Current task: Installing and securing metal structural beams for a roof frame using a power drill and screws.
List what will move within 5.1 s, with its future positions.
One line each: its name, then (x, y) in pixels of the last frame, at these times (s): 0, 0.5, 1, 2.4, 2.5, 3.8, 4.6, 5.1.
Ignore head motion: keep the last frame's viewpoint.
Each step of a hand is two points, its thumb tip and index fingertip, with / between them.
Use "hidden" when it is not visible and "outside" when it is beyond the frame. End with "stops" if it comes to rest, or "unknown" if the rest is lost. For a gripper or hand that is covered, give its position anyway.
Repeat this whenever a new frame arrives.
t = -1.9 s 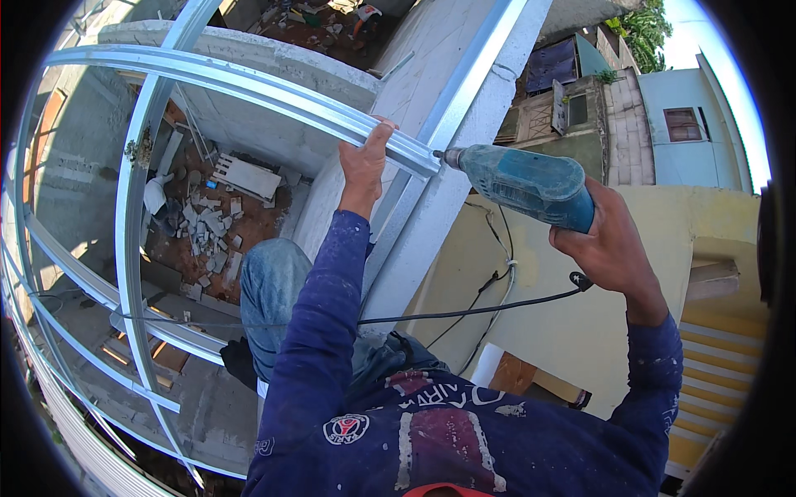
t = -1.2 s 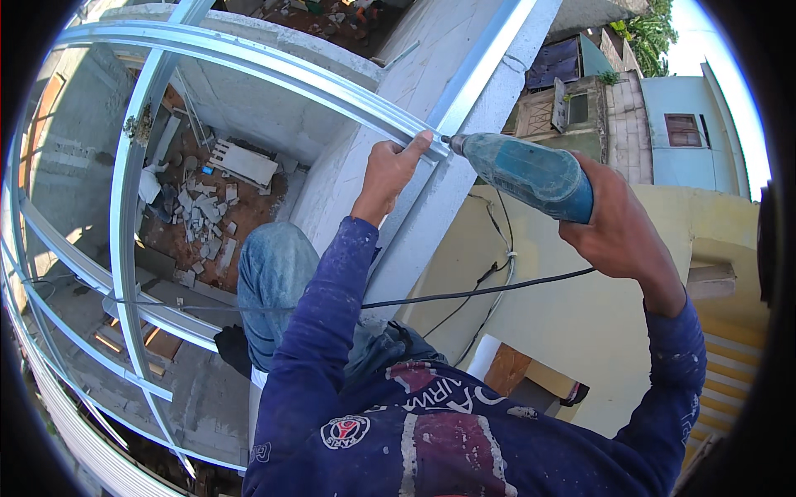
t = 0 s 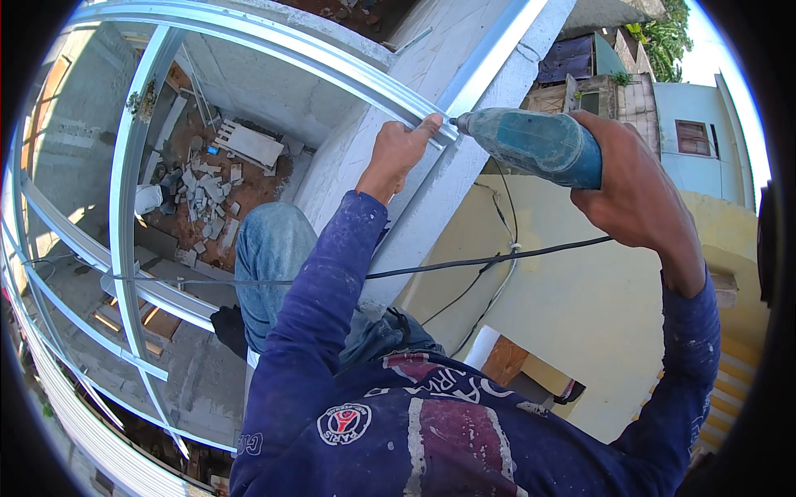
teal corded power drill: (532, 145) (530, 140) (526, 139) (552, 218) (548, 215) (525, 208) (497, 199) (481, 203)
left hand: (438, 118)/(421, 141) (437, 116)/(416, 139) (436, 119)/(415, 141) (317, 411)/(317, 398) (317, 409)/(316, 396) (335, 377)/(326, 370) (346, 374)/(333, 370) (350, 365)/(336, 356)
right hand: (589, 183)/(572, 125) (583, 174)/(567, 129) (582, 172)/(564, 129) (551, 275)/(557, 221) (551, 274)/(556, 221) (538, 263)/(522, 215) (519, 248)/(500, 201) (507, 254)/(487, 210)

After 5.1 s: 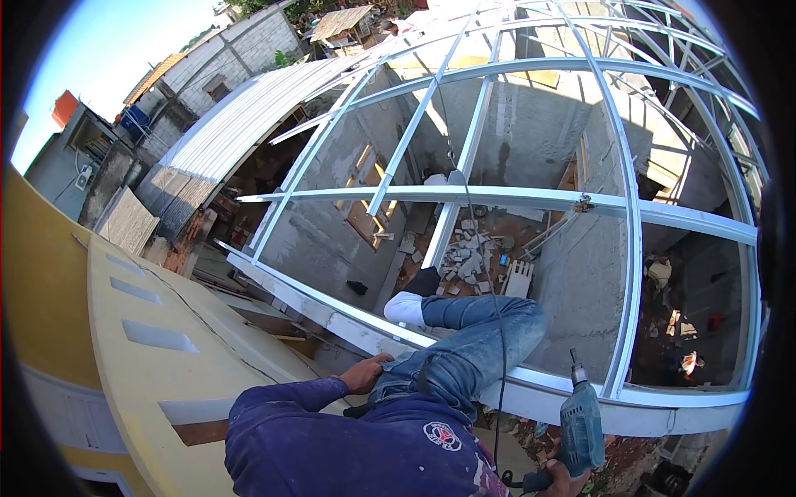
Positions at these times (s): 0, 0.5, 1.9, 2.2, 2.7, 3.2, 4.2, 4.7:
teal corded power drill: (581, 426) (580, 426) (568, 392) (568, 395) (560, 400) (570, 393) (710, 272) (678, 179)
small metal screw: hidden hidden (522, 283) (521, 280) (509, 304) (531, 282) (658, 208) (645, 193)
left hand: (387, 381)/(395, 370) (371, 384)/(381, 380) (517, 288)/(523, 292) (514, 276)/(520, 279) (511, 298)/(507, 300) (523, 280)/(532, 286) (624, 254)/(615, 250) (641, 240)/(621, 227)
right hand: (549, 460)/(572, 438) (545, 457)/(569, 434) (538, 437)/(553, 409) (541, 437)/(557, 409) (543, 444)/(564, 413) (540, 439)/(563, 405) (703, 317)/(719, 296) (685, 199)/(687, 189)

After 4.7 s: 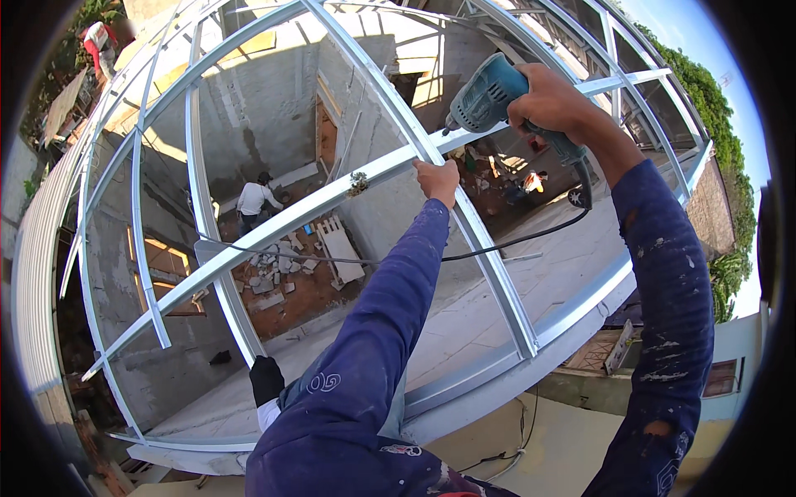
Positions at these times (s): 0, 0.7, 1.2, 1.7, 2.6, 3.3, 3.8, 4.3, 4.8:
teal corded power drill: (490, 94) (450, 92) (440, 91) (431, 89) (416, 90) (427, 90) (421, 90) (536, 207) (525, 267)
small metal screw: (443, 134) (430, 137) (428, 135) (428, 135) (430, 136) (426, 138) hidden hidden hidden
right hand: (513, 119)/(507, 100) (476, 112)/(466, 86) (471, 95)/(476, 106) (465, 98)/(469, 106) (435, 104)/(453, 108) (445, 109)/(465, 104) (487, 117)/(464, 71) (537, 255)/(542, 220) (523, 311)/(528, 272)

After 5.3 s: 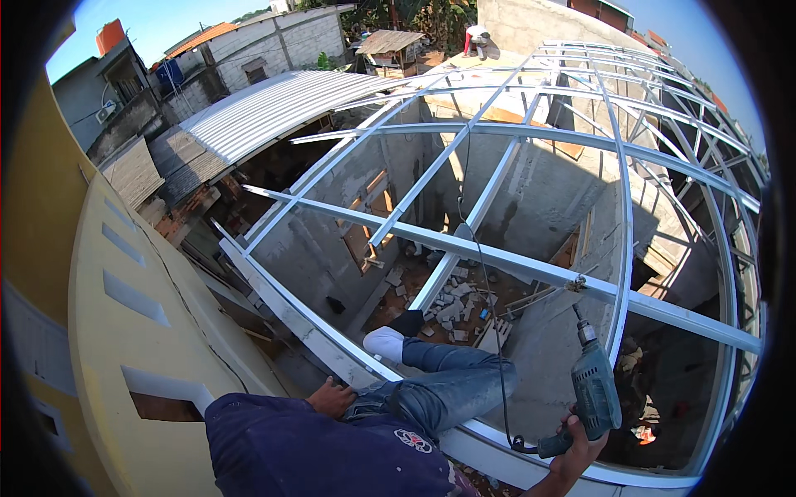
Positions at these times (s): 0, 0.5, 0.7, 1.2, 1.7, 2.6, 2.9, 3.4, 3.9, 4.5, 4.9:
teal corded power drill: (596, 390) (581, 393) (575, 396) (571, 397) (561, 398) (553, 399) (551, 407) (575, 399) (670, 289) (649, 268) (645, 259)
small metal screw: hidden hidden hidden hidden hidden (488, 275) (487, 289) (534, 289) (628, 275) (619, 280) (617, 277)
left hand: (345, 408)/(350, 396) (354, 401)/(354, 396) (359, 407)/(362, 397) (345, 413)/(353, 408) (426, 303)/(430, 302) (481, 273)/(488, 269) (484, 286)/(484, 286) (524, 279)/(530, 298) (633, 361)/(609, 347) (624, 360)/(615, 345) (625, 361)/(617, 347)
right hand: (576, 414)/(596, 401) (560, 422)/(583, 405) (555, 425)/(578, 407) (550, 428)/(573, 408) (538, 432)/(566, 408) (525, 439)/(567, 402) (525, 442)/(572, 406) (551, 429)/(583, 407) (668, 310)/(685, 294) (652, 286)/(663, 261) (651, 271)/(655, 269)

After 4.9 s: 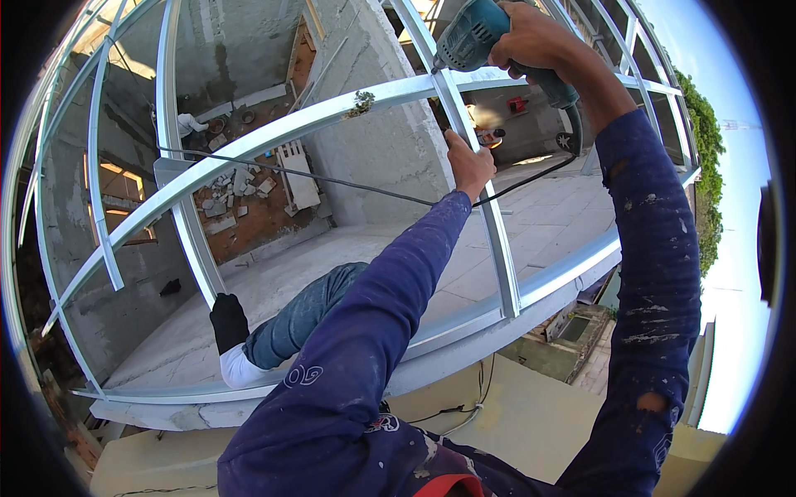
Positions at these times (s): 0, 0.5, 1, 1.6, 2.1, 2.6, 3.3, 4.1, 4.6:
teal corded power drill: (474, 34) (456, 48) (449, 47) (488, 49) (511, 306) (425, 346) (434, 364) (443, 352) (454, 352)
left hand: (484, 149)/(461, 136) (479, 148)/(462, 139) (479, 147)/(461, 139) (481, 150)/(450, 133) (273, 311)/(271, 309) (246, 417)/(256, 401) (247, 407)/(242, 389) (289, 418)/(282, 414) (292, 426)/(285, 419)
right hand: (497, 51)/(498, 44) (511, 43)/(513, 39) (498, 47)/(494, 39) (531, 74)/(510, 48) (506, 360)/(515, 308) (436, 390)/(442, 339) (444, 403)/(446, 349) (454, 390)/(447, 352) (462, 389)/(455, 350)

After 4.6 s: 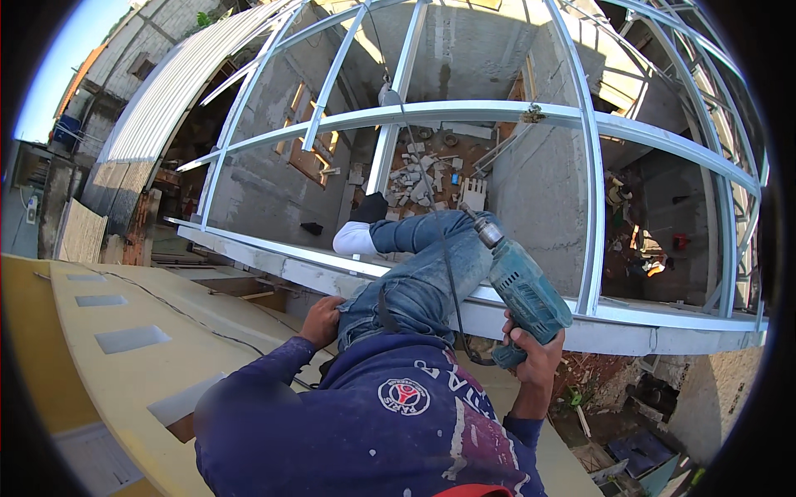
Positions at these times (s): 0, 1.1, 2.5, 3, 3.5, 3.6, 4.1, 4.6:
teal corded power drill: (527, 291) (526, 284) (567, 364) (601, 371) (604, 355) (605, 356) (605, 348) (600, 342)
small metal screw: hidden (335, 306) (526, 228) (582, 306) (584, 298) (584, 299) (585, 295) (586, 291)
left hand: (346, 317)/(347, 308) (333, 314)/(334, 310) (529, 228)/(531, 230) (607, 275)/(593, 269) (611, 272)/(607, 270) stops
right hand: (515, 330)/(528, 300) (515, 324)/(529, 294) (542, 397)/(592, 374) (589, 408)/(625, 375) (594, 388)/(629, 357) (594, 388)/(629, 357) (597, 379)/(629, 347) (597, 376)/(623, 334)

